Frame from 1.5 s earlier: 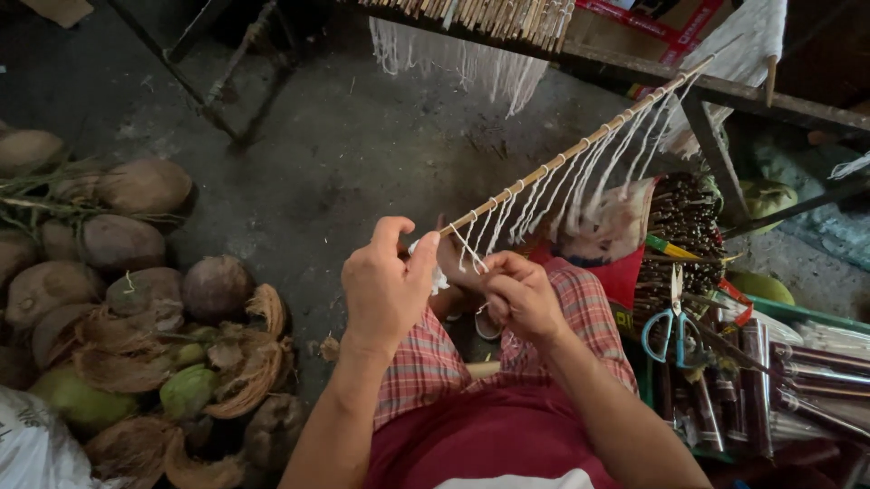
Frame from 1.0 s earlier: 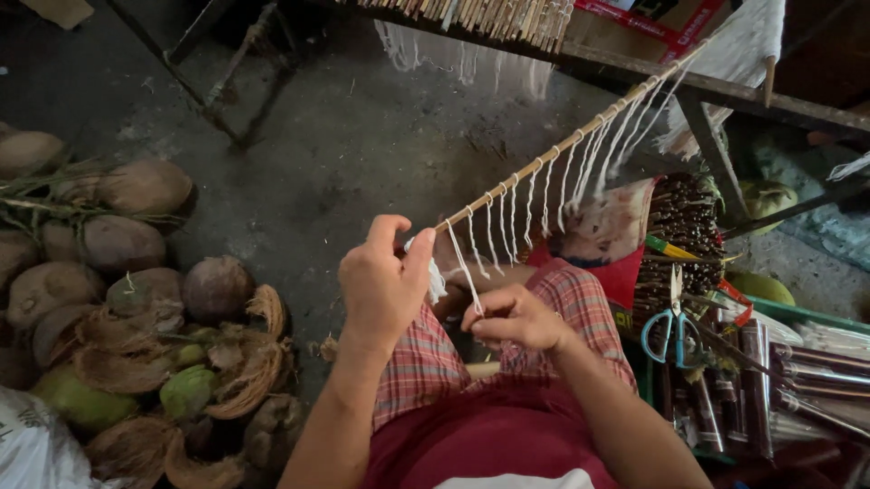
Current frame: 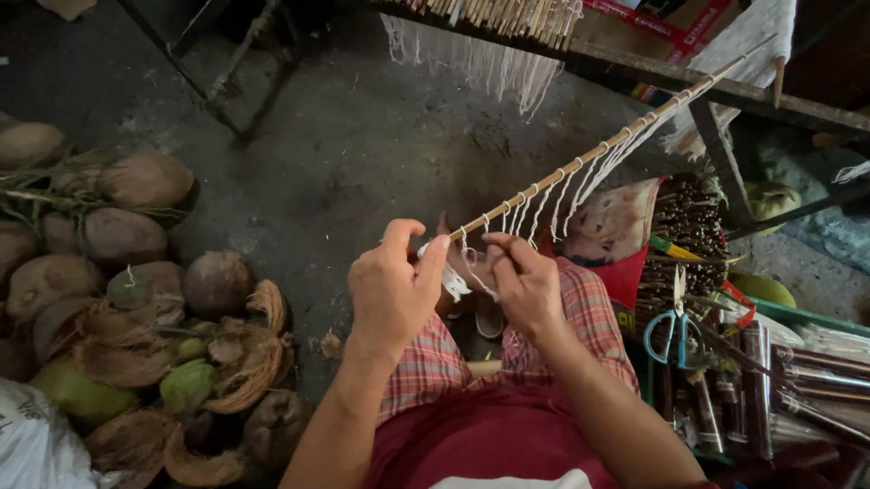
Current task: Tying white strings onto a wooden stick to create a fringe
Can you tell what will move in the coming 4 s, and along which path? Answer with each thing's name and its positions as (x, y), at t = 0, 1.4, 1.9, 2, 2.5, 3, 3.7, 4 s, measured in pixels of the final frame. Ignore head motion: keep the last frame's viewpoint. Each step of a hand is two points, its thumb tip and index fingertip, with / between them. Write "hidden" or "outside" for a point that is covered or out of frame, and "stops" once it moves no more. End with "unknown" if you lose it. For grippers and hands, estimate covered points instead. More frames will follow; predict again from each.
wooden stick with white string fringe: (578, 163) (580, 172) (579, 164) (580, 162) (581, 165) (580, 168) (578, 149) (569, 143)
bundle of short white strings: (451, 281) (452, 283) (453, 274) (453, 275) (449, 280) (452, 284) (461, 271) (459, 264)
left hand: (446, 243)/(426, 233) (451, 245)/(431, 237) (447, 243)/(427, 234) (447, 242)/(426, 234) (447, 244)/(428, 236) (445, 246)/(427, 236) (449, 258)/(468, 229) (450, 253)/(453, 236)
right hand: (495, 253)/(483, 244) (481, 261)/(477, 260) (463, 292)/(468, 300) (462, 296)/(466, 300) (475, 286)/(485, 284) (463, 257)/(461, 243) (481, 267)/(479, 262) (476, 284)/(475, 278)

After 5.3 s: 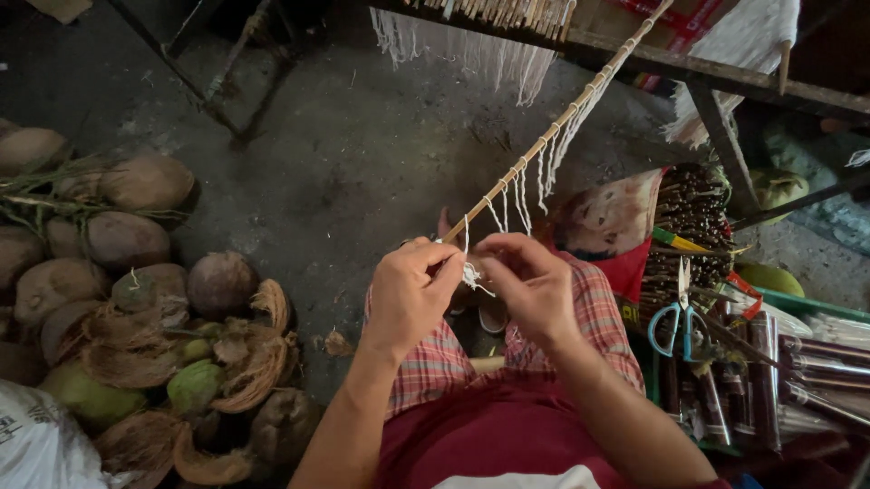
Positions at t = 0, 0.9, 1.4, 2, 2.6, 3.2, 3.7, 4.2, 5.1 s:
wooden stick with white string fringe: (544, 140) (530, 135) (525, 136) (522, 137) (525, 130) (556, 113) (553, 127) (569, 117) (576, 156)
bundle of short white strings: (469, 274) (473, 269) (470, 274) (477, 270) (442, 264) (454, 284) (462, 280) (453, 273) (435, 291)
left hand: (461, 265)/(463, 268) (464, 260)/(463, 265) (464, 261)/(465, 266) (467, 258)/(464, 267) (466, 255)/(462, 265) (465, 262)/(456, 281) (457, 265)/(453, 280) (444, 262)/(445, 278) (442, 272)/(414, 307)
right hand: (476, 261)/(476, 246) (496, 250)/(505, 241) (495, 247)/(511, 232) (518, 255)/(518, 244) (525, 273)/(529, 259) (466, 234)/(468, 238) (473, 224)/(465, 241) (475, 279)/(473, 276) (524, 229)/(524, 181)

